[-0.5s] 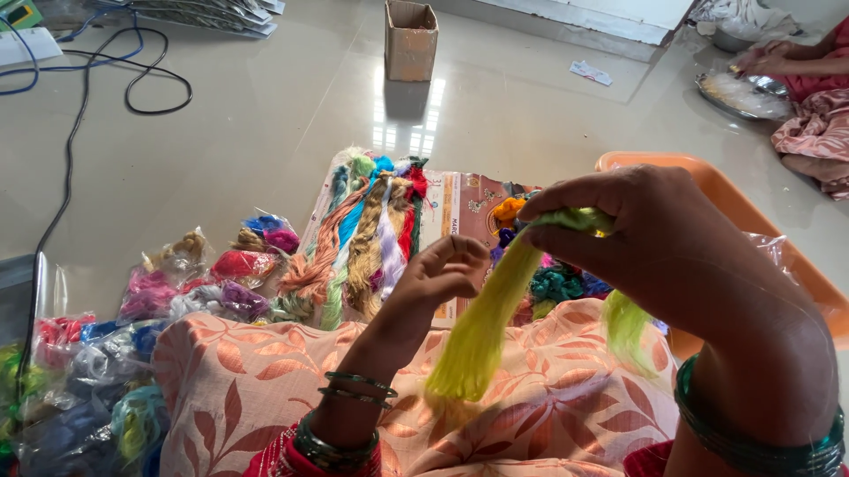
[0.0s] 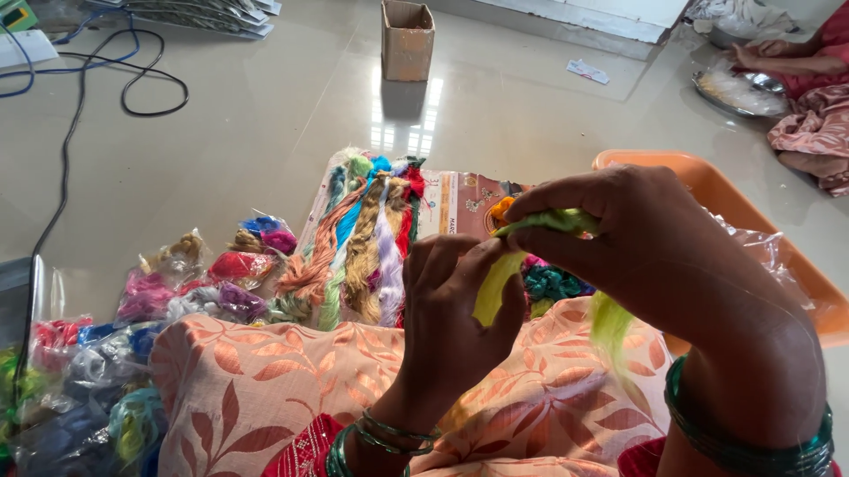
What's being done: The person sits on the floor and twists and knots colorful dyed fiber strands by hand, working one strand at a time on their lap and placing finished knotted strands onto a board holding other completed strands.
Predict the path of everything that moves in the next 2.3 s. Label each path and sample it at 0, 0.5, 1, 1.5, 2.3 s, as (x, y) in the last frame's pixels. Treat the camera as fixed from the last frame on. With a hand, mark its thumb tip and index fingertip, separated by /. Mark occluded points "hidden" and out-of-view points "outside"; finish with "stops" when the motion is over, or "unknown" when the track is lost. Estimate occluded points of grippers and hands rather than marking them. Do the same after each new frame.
left hand: (517, 281)/(511, 243) (506, 272)/(500, 243) (508, 291)/(483, 264) (501, 285)/(485, 269) (476, 290)/(444, 262)

